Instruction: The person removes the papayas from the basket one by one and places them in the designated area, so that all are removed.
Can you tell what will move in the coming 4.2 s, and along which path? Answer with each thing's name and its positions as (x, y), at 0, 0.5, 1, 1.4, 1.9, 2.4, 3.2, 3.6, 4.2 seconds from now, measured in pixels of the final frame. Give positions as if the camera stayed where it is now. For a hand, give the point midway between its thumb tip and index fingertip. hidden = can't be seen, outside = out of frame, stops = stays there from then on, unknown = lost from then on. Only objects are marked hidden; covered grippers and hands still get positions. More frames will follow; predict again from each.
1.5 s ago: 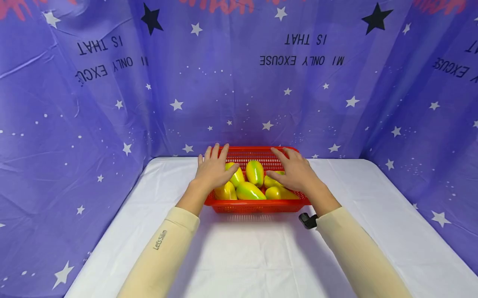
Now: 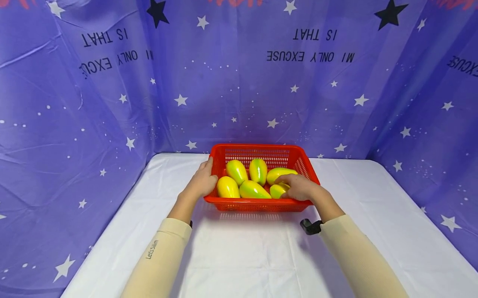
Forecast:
yellow-green papaya: (283, 193) (287, 185) (295, 168) (312, 158) (326, 164) (325, 175) (323, 182) (323, 182) (318, 182)
right hand: (277, 191) (278, 179) (292, 158) (312, 148) (325, 155) (324, 166) (322, 172) (322, 173) (321, 164)

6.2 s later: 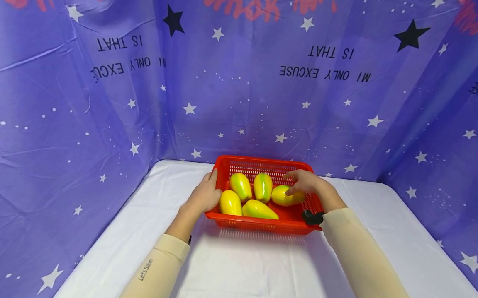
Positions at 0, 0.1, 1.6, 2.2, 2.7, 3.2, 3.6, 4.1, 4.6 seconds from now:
yellow-green papaya: (288, 195) (288, 195) (289, 189) (295, 178) (309, 172) (329, 176) (342, 185) (345, 195) (347, 200)
right hand: (283, 187) (283, 188) (283, 185) (291, 171) (308, 165) (330, 167) (346, 177) (348, 189) (350, 195)

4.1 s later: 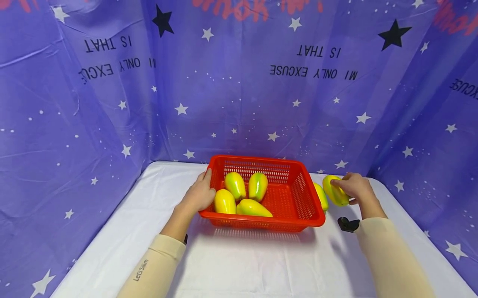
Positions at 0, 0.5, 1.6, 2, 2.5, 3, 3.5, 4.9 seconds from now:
yellow-green papaya: (336, 190) (338, 196) (337, 201) stops
right hand: (339, 185) (341, 191) (341, 194) (345, 186) (331, 165) (309, 156) (292, 153) (264, 164)

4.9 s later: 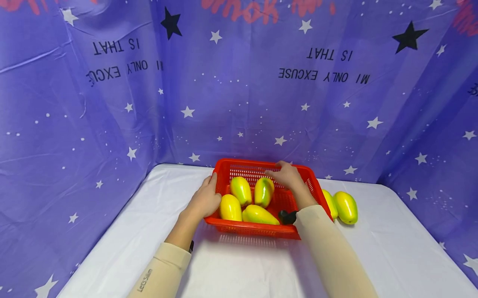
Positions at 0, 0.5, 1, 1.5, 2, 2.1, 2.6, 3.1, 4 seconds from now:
yellow-green papaya: (264, 192) (264, 192) (264, 192) (263, 192) (265, 191) (265, 191) (267, 191) (274, 186) (286, 178)
right hand: (271, 169) (266, 172) (264, 176) (261, 180) (258, 182) (258, 183) (259, 182) (268, 177) (280, 169)

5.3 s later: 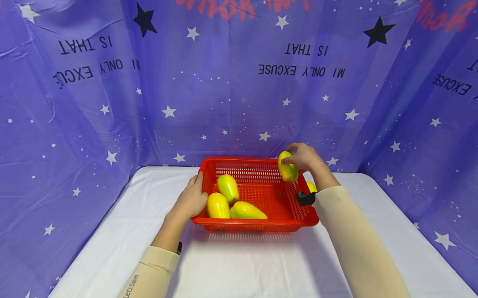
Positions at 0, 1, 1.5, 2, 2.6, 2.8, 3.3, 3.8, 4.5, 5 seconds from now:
yellow-green papaya: (288, 166) (303, 165) (316, 167) (329, 171) (350, 181) (352, 184) (355, 191) (354, 198) (353, 202) (352, 203)
right hand: (283, 156) (300, 154) (313, 157) (327, 161) (349, 172) (352, 174) (354, 181) (354, 188) (353, 194) (352, 194)

